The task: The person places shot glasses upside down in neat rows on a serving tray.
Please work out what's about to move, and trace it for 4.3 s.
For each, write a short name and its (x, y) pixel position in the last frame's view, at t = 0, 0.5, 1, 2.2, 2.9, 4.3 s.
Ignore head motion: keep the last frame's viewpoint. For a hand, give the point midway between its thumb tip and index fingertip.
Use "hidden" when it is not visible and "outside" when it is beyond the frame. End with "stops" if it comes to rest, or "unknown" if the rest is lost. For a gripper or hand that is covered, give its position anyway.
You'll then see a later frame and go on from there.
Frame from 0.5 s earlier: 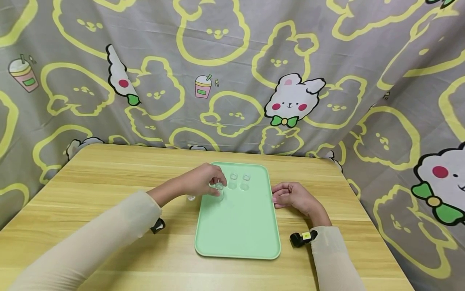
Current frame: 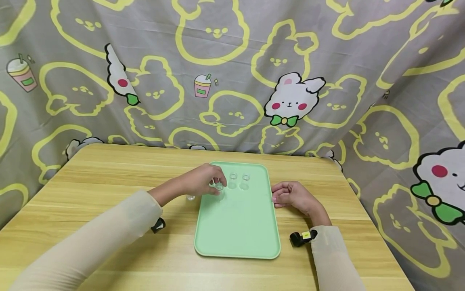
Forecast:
left hand: (222, 191) (222, 190) (221, 187) (189, 186) (188, 194) (192, 194)

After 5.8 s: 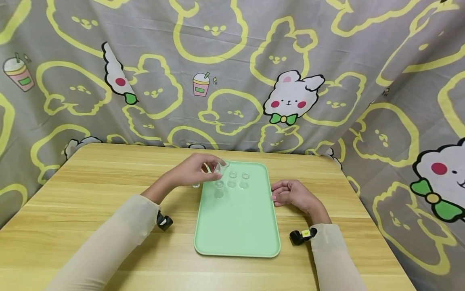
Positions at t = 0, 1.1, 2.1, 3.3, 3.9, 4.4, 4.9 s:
clear shot glass: (221, 169) (234, 168) (234, 183) (232, 189) stops
left hand: (224, 172) (231, 168) (237, 182) (236, 189) stops

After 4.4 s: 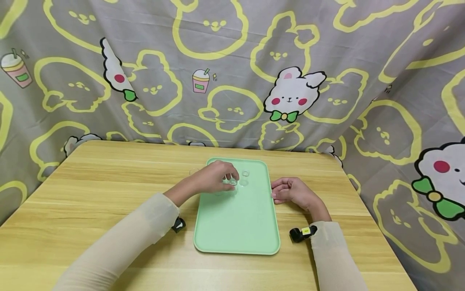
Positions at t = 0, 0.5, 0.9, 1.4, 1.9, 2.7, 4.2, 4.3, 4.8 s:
clear shot glass: (195, 181) (195, 181) (195, 181) (195, 181) (194, 176) (194, 175) (225, 152) (229, 153) (241, 157)
left hand: (236, 186) (235, 184) (223, 176) (201, 172) (199, 175) (195, 182) (225, 159) (230, 159) (241, 164)

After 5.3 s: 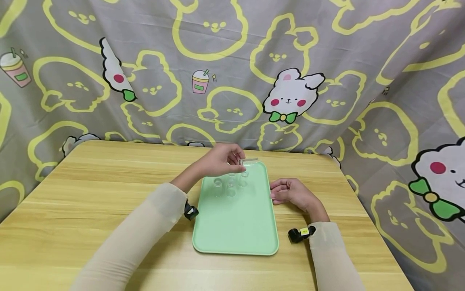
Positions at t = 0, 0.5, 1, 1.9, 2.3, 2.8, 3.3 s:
clear shot glass: (248, 162) (253, 168) (252, 178) (248, 190) (246, 190) stops
left hand: (244, 166) (250, 169) (254, 178) (251, 190) (250, 190) (250, 189) (248, 187)

